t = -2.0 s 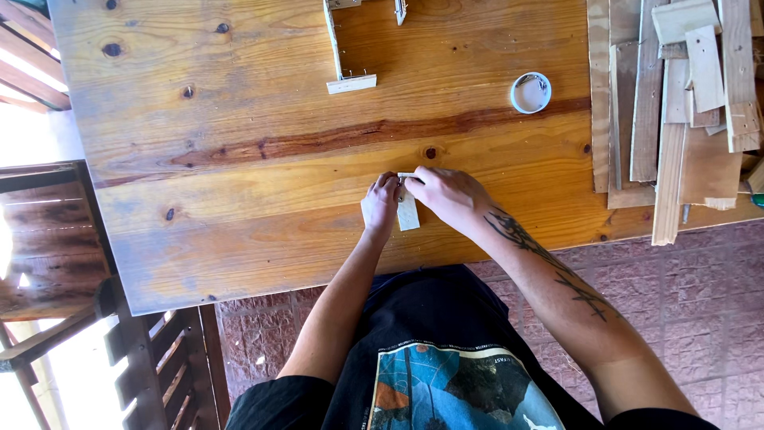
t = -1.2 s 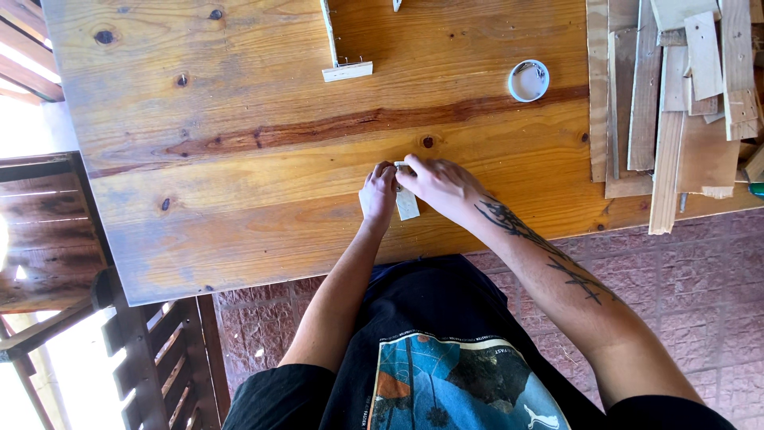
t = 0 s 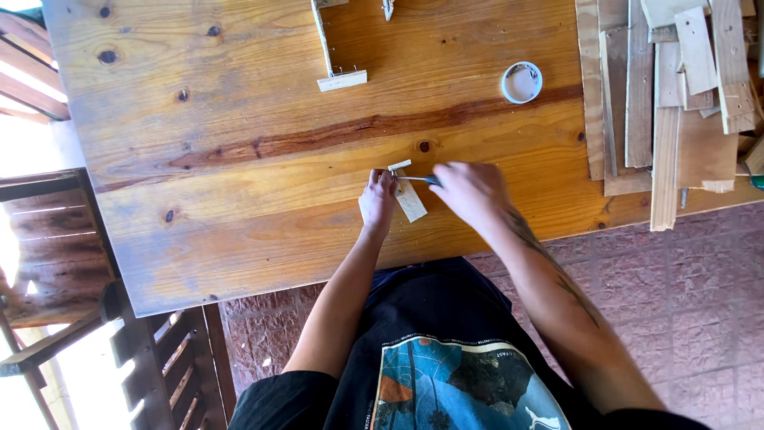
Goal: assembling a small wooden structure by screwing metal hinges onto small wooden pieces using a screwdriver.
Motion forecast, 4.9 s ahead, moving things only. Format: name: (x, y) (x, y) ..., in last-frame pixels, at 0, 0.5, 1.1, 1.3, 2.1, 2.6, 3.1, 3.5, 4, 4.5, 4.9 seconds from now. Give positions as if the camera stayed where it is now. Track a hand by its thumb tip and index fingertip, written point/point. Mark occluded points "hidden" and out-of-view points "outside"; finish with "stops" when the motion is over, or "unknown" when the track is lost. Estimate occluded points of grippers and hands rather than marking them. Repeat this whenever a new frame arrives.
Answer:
screwdriver with black and green handle: (423, 179) (495, 177) stops
hinged pair of small wooden boards: (403, 196) (413, 186) (404, 186) (399, 191) (416, 185) (414, 179) (416, 102) (407, 49) (396, 49) (395, 47) (394, 39)
wooden frame section with hinges and screws: (327, 50) (327, 50) (327, 50) (327, 50) (327, 50) (327, 50) (327, 50) (327, 50) (326, 29) (325, 32) (326, 35)
left hand: (396, 183)/(390, 182) (399, 173)/(375, 161) (384, 169)/(377, 165) (382, 181)/(368, 171) (401, 194)/(393, 194) (403, 209)/(401, 199) (395, 143)/(389, 129) (355, 91)/(358, 61) (355, 88)/(355, 71) (377, 84)/(375, 62) (378, 80)/(377, 64)
right hand: (433, 188)/(440, 180) (506, 203)/(518, 198) (429, 208)/(421, 176) (431, 195)/(428, 184) (410, 190)/(421, 173) (415, 186)/(419, 185) (420, 107)/(422, 111) (409, 55)/(415, 60) (397, 43)/(403, 48) stops

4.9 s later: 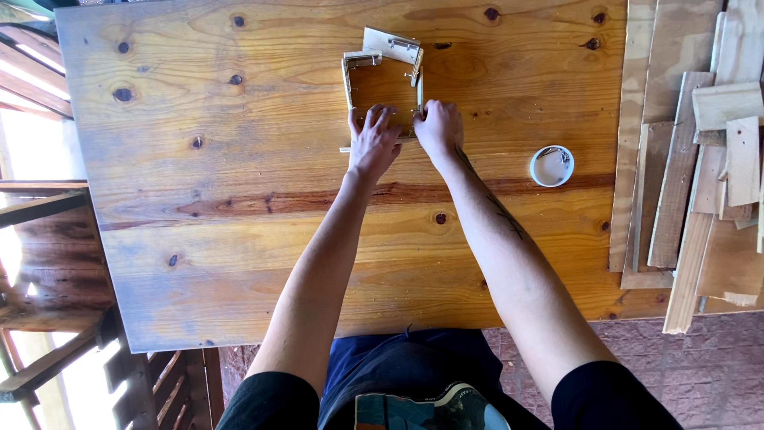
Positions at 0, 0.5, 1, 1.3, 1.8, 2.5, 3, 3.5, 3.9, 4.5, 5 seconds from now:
wooden frame section with hinges and screws: (349, 96) (355, 129) (353, 110) (353, 110) (353, 110) (350, 94) stops
left hand: (397, 148)/(398, 133) (381, 87)/(376, 55) (391, 49)/(392, 17) (379, 60)/(390, 27) (375, 61)/(389, 30) (377, 164)/(382, 140) (374, 152)/(374, 140) (375, 151)/(374, 139) (387, 184)/(383, 156) (384, 265)/(388, 248) (376, 269)/(380, 255)
right hand: (416, 117)/(423, 122) (412, 108)/(427, 120) (404, 73)/(425, 57) (417, 72)/(426, 68) (409, 72)/(437, 50) (404, 148)/(407, 135) (406, 148)/(411, 140) (407, 154)/(409, 142) (415, 87)/(439, 67) (413, 83)/(437, 62) (493, 247)/(538, 234)

